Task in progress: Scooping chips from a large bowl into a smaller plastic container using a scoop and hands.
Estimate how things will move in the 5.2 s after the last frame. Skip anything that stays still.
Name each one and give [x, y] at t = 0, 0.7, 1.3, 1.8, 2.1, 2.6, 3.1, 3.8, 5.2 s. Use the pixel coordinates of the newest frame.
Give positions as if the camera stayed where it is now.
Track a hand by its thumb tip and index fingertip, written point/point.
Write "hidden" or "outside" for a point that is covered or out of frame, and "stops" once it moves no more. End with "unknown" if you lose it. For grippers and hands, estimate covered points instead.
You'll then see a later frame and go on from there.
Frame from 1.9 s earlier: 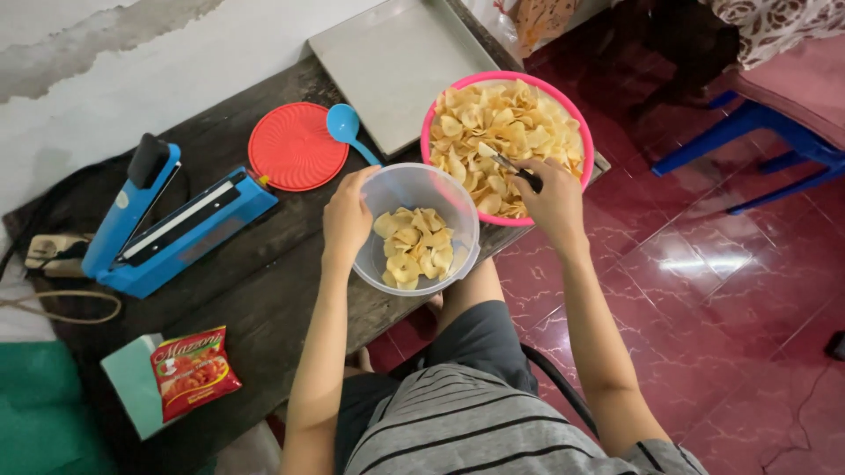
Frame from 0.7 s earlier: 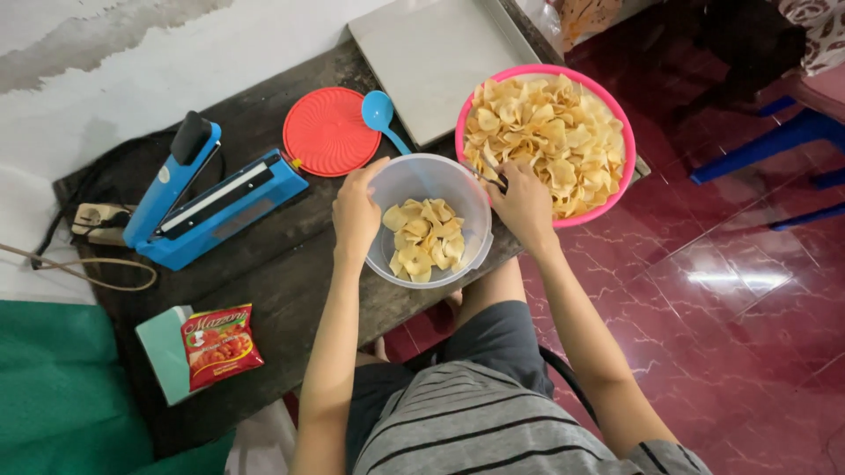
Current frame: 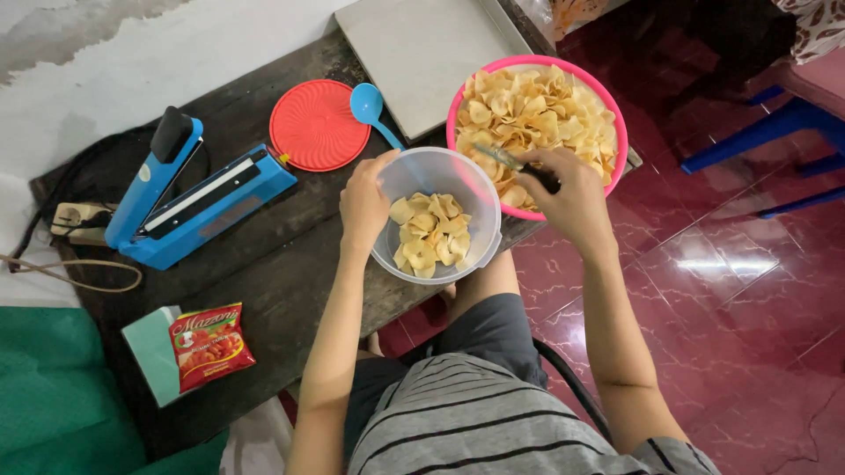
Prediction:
metal tongs with black handle: [520, 166] [539, 185] [524, 174] [524, 170] [519, 170] [533, 163] [534, 161] [542, 193] [509, 155]
right hand: [514, 179]/[516, 159] [531, 198]/[534, 176] [532, 188]/[529, 178] [535, 186]/[532, 177] [531, 180]/[533, 175] [547, 177]/[540, 166] [537, 184]/[537, 160] [550, 202]/[547, 196] [515, 165]/[513, 154]

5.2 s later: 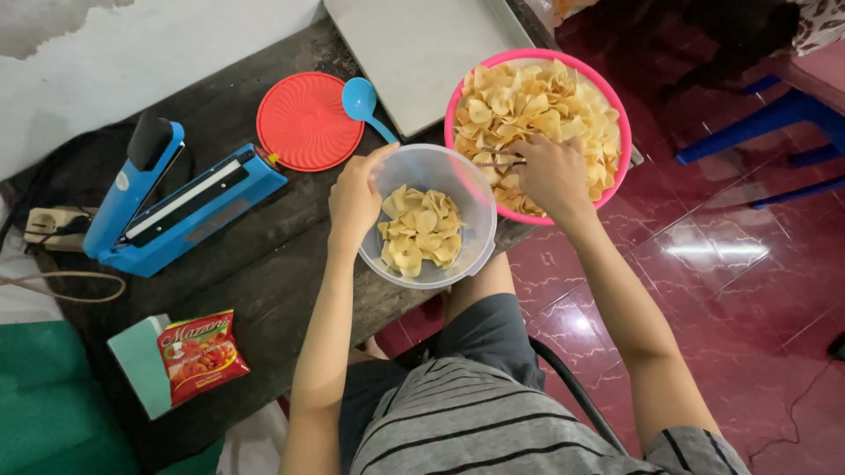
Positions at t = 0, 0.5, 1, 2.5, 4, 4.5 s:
metal tongs with black handle: [508, 158] [526, 153] [543, 175] [544, 180] [566, 185] [564, 175]
clear round plastic container: [426, 216] [424, 217] [433, 230] [439, 231] stops
left hand: [369, 180]/[397, 146] [367, 182]/[392, 149] [376, 192]/[403, 159] [386, 195]/[411, 164] [389, 195]/[417, 165] [391, 195]/[419, 166]
right hand: [514, 169]/[512, 156] [530, 169]/[531, 149] [549, 198]/[552, 173] [550, 196]/[549, 178] [567, 199]/[577, 183] [567, 190]/[568, 174]

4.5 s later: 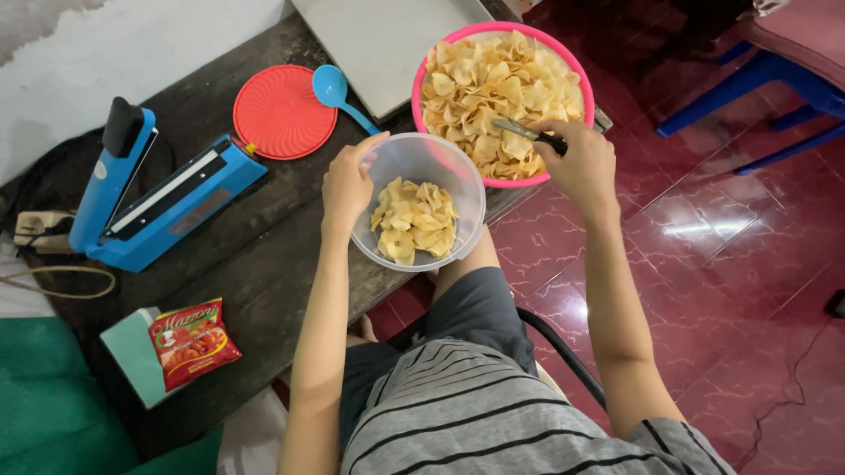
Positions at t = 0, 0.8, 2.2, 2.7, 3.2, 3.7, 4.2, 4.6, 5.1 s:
metal tongs with black handle: [529, 133] [529, 126] [476, 131] [517, 129] [512, 126] [496, 121] [500, 118] [496, 117] [491, 119]
clear round plastic container: [417, 202] [413, 197] [403, 191] [404, 190] [405, 189] [403, 192] [400, 189] [398, 184] [399, 183]
left hand: [364, 167]/[389, 136] [355, 165]/[378, 133] [343, 159]/[365, 126] [342, 159]/[366, 126] [344, 161]/[366, 125] [343, 160]/[367, 126] [338, 162]/[361, 125] [338, 153]/[359, 117] [339, 153]/[360, 116]
right hand: [533, 148]/[533, 131] [525, 141]/[528, 116] [476, 151]/[470, 123] [518, 145]/[513, 127] [518, 133]/[515, 124] [504, 133]/[499, 115] [508, 131]/[499, 108] [503, 132]/[495, 112] [503, 129]/[498, 116]

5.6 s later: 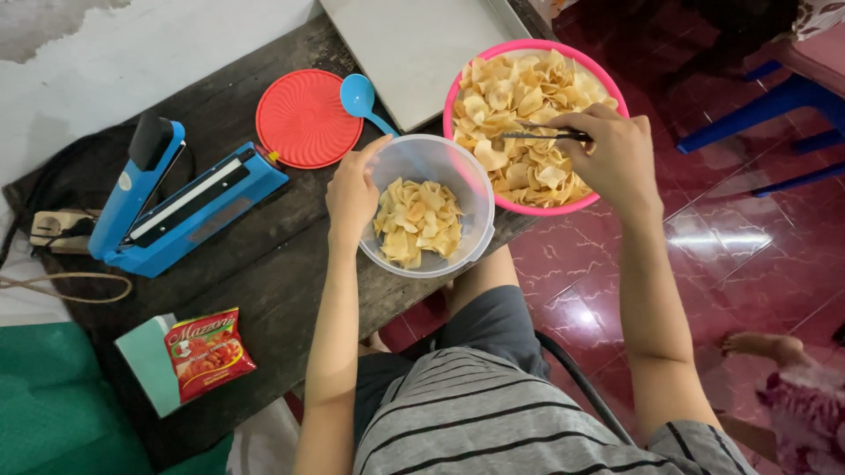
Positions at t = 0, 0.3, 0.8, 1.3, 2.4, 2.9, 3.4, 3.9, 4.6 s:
metal tongs with black handle: [545, 133] [512, 167] [516, 162] [535, 141] [509, 147] [527, 137] [520, 151] [497, 152] [522, 139]
right hand: [558, 148]/[554, 130] [524, 183]/[513, 158] [518, 176]/[519, 154] [544, 158]/[542, 137] [511, 160]/[506, 141] [536, 152]/[531, 137] [528, 175]/[528, 144] [495, 170]/[501, 148] [532, 158]/[526, 138]

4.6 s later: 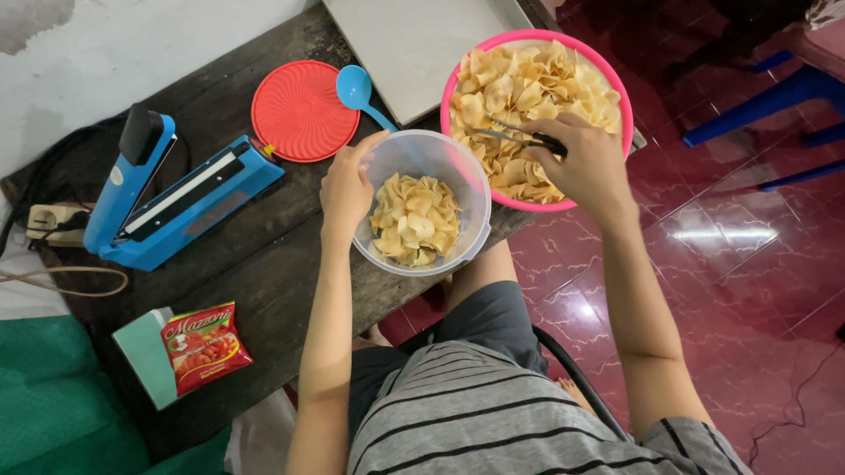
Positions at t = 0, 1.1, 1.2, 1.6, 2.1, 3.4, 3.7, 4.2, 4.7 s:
metal tongs with black handle: [519, 135] [507, 120] [507, 120] [524, 126] [472, 186] [536, 134] [513, 121] [514, 126] [481, 177]
clear round plastic container: [421, 203] [411, 186] [411, 186] [411, 193] [418, 208] stops
left hand: [361, 168]/[385, 133] [350, 153]/[374, 114] [350, 154]/[374, 115] [352, 157]/[377, 119] [360, 174]/[384, 139] [369, 164]/[397, 130] stops
right hand: [529, 154]/[523, 134] [515, 131]/[505, 119] [519, 132]/[510, 118] [540, 139]/[532, 119] [482, 201]/[468, 178] [537, 148]/[529, 127] [524, 141]/[516, 124] [530, 140]/[522, 125] [489, 195]/[477, 170]

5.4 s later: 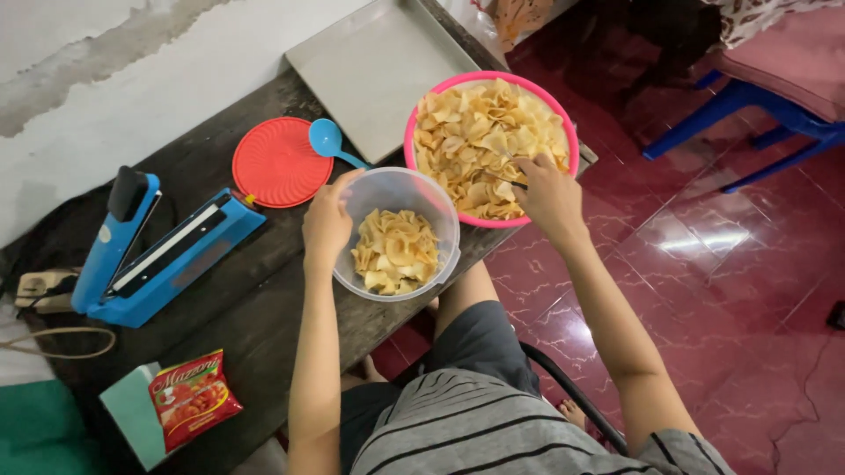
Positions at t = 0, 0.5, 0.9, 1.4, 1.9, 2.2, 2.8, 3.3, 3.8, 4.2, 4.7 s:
metal tongs with black handle: [508, 175] [494, 157] [484, 163] [465, 154] [473, 165] [440, 206] [482, 161] [493, 169] [491, 165] [476, 176] [487, 172]
left hand: [341, 204]/[361, 171] [341, 205]/[360, 171] [341, 203]/[362, 171] [340, 204]/[360, 171] [342, 206]/[362, 174] [342, 206]/[363, 175] [340, 207]/[360, 175] [392, 192]/[410, 175] [395, 192]/[415, 176] [346, 196]/[364, 178] [361, 198]/[381, 177]
right hand: [514, 191]/[514, 167] [498, 178]/[496, 154] [486, 178]/[480, 158] [474, 168]/[466, 159] [480, 182]/[471, 161] [448, 219]/[435, 201] [483, 187]/[481, 151] [500, 186]/[499, 162] [498, 177]/[495, 166] [484, 194]/[478, 176] [495, 195]/[489, 167]

